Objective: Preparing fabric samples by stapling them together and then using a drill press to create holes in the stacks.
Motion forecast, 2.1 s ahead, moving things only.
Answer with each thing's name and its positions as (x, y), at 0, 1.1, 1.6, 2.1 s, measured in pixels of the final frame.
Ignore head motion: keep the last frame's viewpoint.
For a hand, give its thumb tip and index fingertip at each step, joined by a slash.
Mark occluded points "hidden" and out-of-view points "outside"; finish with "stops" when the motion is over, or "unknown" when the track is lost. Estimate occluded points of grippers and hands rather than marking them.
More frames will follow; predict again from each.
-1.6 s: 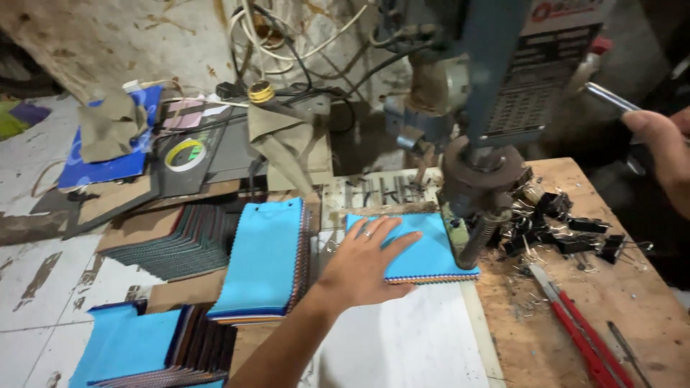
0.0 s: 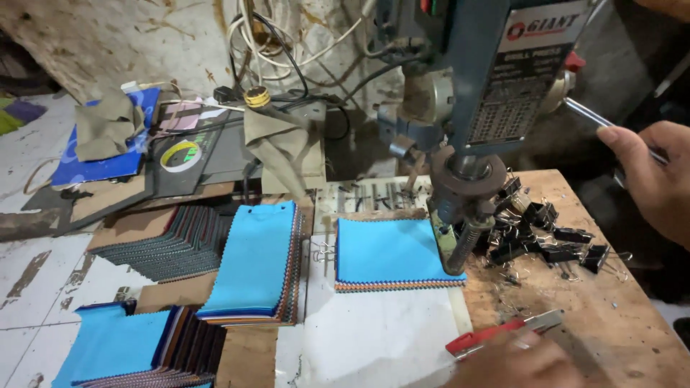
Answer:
wooden-handled awl: hidden (366, 227) (367, 242) (401, 240)
drill press feed lever: (595, 117) (607, 109) (603, 107) (598, 110)
left hand: outside/(576, 380) (367, 221)/(367, 219) (370, 233)/(366, 230) (416, 235)/(412, 231)
right hand: (603, 126)/(633, 172) (620, 119)/(634, 151) (618, 116)/(634, 147) (613, 121)/(636, 150)

